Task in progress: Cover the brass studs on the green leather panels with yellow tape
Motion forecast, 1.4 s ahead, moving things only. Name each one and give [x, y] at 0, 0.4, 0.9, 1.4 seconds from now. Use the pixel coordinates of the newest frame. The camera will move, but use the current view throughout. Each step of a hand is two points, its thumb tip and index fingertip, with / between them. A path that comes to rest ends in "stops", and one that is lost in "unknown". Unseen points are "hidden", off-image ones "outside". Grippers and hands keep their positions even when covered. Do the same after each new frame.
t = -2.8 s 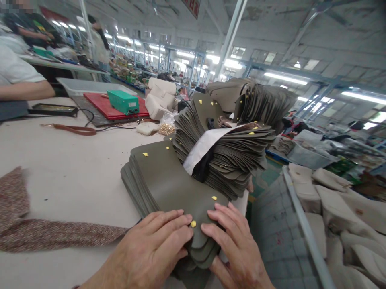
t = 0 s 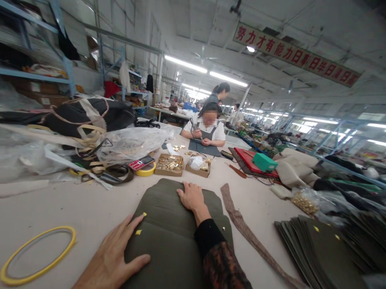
green leather panel: [172, 261] outside outside outside
left hand: [144, 249]/[142, 217] outside/[138, 241] outside outside
right hand: [179, 188]/[184, 182] [176, 206]/[182, 196] [224, 285]/[219, 261] outside

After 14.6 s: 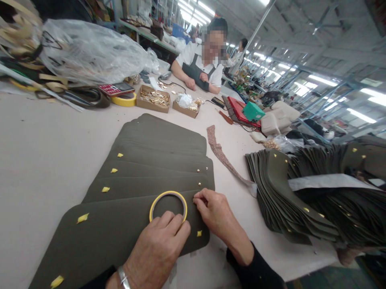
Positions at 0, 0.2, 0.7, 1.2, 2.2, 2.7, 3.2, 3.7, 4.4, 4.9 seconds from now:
yellow tape roll: [168, 210] [168, 210] [169, 210] [167, 219] [178, 212] [176, 211] [176, 213] [183, 223] [182, 225] [182, 227]
green leather panel: [124, 237] [124, 237] [124, 237] [124, 237] [124, 237] [124, 237] [124, 237] [137, 252] [132, 252] [130, 252]
left hand: [181, 235]/[185, 236] [181, 235]/[185, 236] [179, 235]/[183, 238] [181, 236]/[189, 219] [192, 234]/[196, 238] [185, 240]/[193, 237] [186, 244]/[191, 244] [194, 243]/[203, 217] unknown
right hand: [198, 199]/[194, 202] [202, 198]/[200, 192] [198, 200]/[195, 205] [204, 224]/[197, 223] [210, 203]/[208, 207] [207, 199]/[205, 198] [206, 202]/[202, 205] [213, 212]/[207, 205] unknown

